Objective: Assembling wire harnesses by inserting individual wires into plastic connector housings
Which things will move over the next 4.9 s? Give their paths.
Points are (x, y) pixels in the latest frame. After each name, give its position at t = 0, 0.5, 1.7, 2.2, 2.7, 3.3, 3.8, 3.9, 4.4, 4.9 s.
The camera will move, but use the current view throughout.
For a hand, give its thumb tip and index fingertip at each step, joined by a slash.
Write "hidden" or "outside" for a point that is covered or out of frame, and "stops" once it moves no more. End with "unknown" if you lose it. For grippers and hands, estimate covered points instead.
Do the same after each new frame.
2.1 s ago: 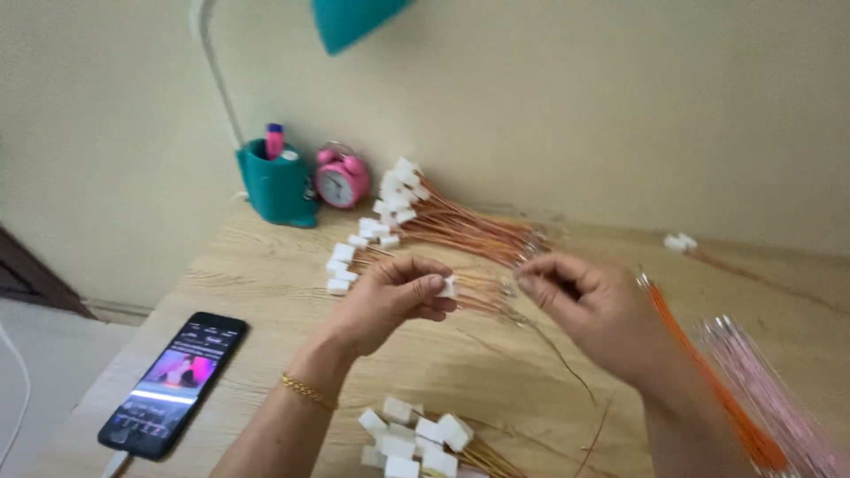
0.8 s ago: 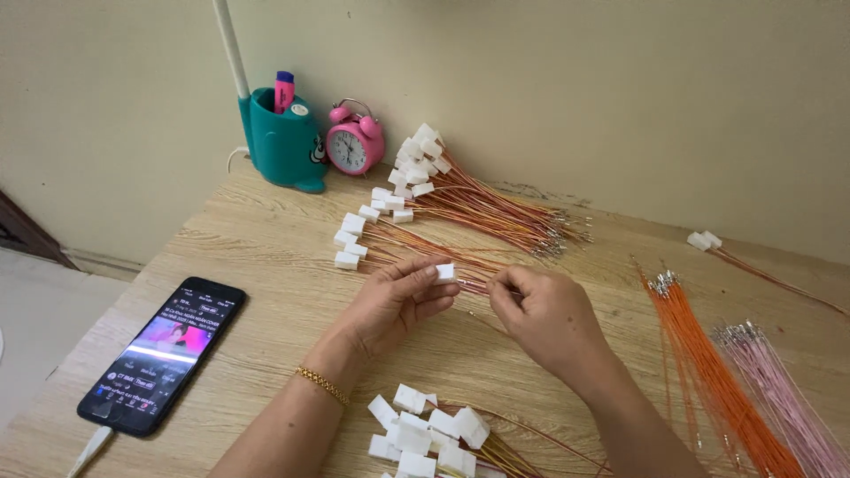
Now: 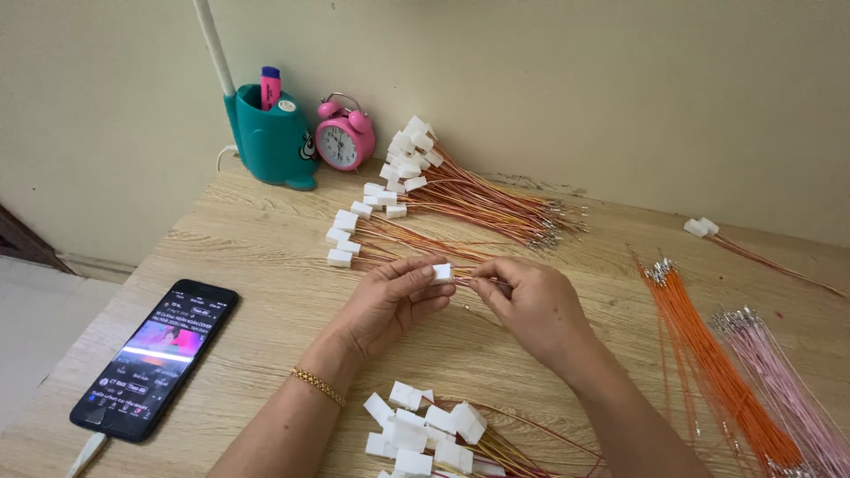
thin pinkish wire: hidden hidden hidden (510, 319) (481, 298) (481, 280) (481, 279) (478, 279) (473, 281) (469, 284)
right hand: (478, 284)/(473, 281) (466, 284)/(466, 284) (466, 294)/(460, 296) (494, 341)/(505, 332) (485, 305)/(483, 300) (480, 280)/(480, 279) (479, 283)/(480, 280) (480, 284)/(478, 282) (472, 288)/(471, 287) (466, 295)/(467, 292)

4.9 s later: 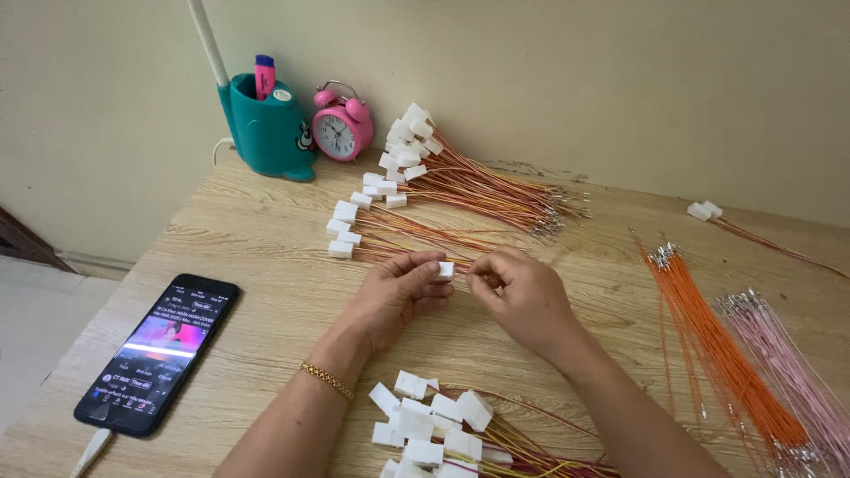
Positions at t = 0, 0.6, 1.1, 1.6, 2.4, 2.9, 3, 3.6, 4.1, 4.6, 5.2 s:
white connector housing with wires: (445, 268) (445, 269) (448, 273) (449, 272) (343, 213) stops
white connector housing with wires: (433, 384) (433, 384) (433, 384) (433, 384) (433, 384) (433, 384) (433, 384) (449, 299) (434, 268) (440, 277) (433, 273)
left hand: (437, 264)/(442, 255) (439, 266)/(443, 256) (442, 272)/(446, 262) (442, 269)/(448, 259) (333, 211)/(332, 197) (379, 222)/(381, 202) (423, 249)/(434, 231) (453, 271)/(476, 291) (438, 282)/(447, 255) (438, 291)/(452, 264) (420, 253)/(434, 279)
right hand: (469, 282)/(470, 279) (468, 280)/(461, 273) (469, 283)/(467, 278) (467, 283)/(469, 281) (514, 242)/(503, 236) (544, 366)/(545, 356) (533, 408)/(539, 401) (534, 323)/(537, 327) (591, 327)/(582, 326) (623, 334)/(609, 324) (639, 305)/(633, 302)

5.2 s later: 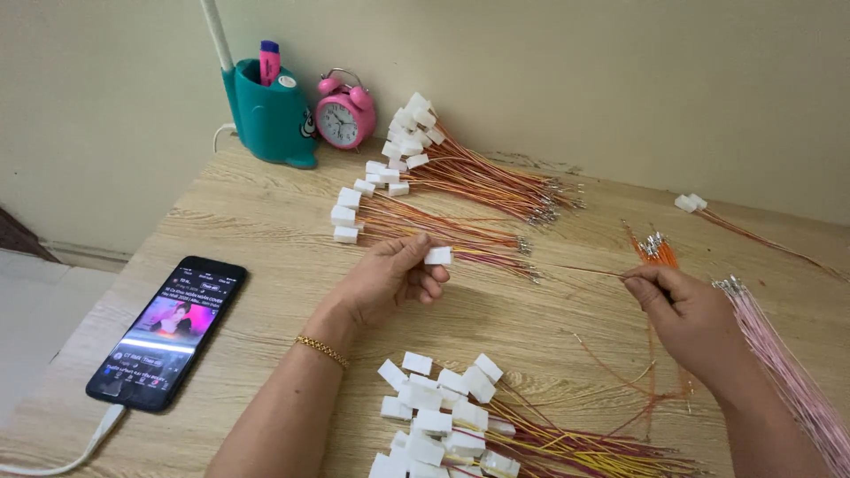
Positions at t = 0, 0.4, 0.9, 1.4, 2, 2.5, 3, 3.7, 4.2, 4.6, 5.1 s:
white connector housing with wires: (438, 255) (433, 260) (439, 264) (444, 263) (444, 265) (444, 265) (445, 267) (447, 269) (445, 270) (447, 272) (425, 264)
thin orange wire: (614, 372) (601, 358) (604, 342) (558, 280) (487, 267) (486, 271) (486, 272) (485, 273) (478, 276) (484, 275) (502, 279)
left hand: (427, 235)/(439, 261) (426, 247)/(435, 252) (430, 253)/(441, 259) (435, 262)/(444, 255) (435, 246)/(452, 262) (437, 246)/(450, 267) (439, 249)/(455, 267) (442, 250)/(458, 267) (444, 251)/(458, 267) (443, 255)/(455, 268) (426, 244)/(431, 285)
right hand: (632, 286)/(625, 283) (608, 340)/(606, 327) (595, 342)/(603, 354) (567, 290)/(558, 286) (488, 276)/(489, 275) (491, 279)/(490, 277) (491, 277)/(491, 278) (485, 278)/(489, 281) (478, 277)/(480, 286) (473, 278)/(474, 283) (554, 239)/(549, 243)

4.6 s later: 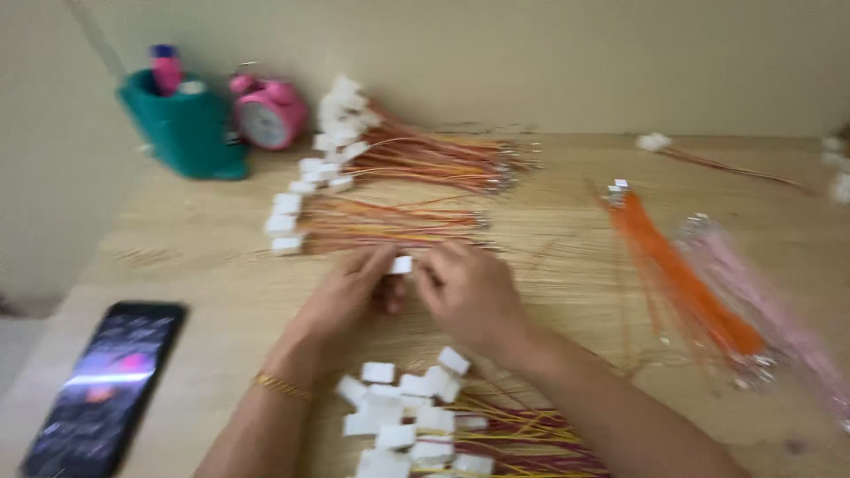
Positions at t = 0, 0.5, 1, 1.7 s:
white connector housing with wires: (401, 264) (377, 261) stops
thin orange wire: (432, 266) (457, 262) (480, 264) (481, 265)
left hand: (392, 249)/(410, 259) (370, 241)/(383, 283) (365, 245)/(382, 256) (365, 248)/(385, 257)
right hand: (419, 271)/(421, 276) (500, 213)/(498, 217) (728, 237)/(735, 248) (722, 239)/(735, 251)

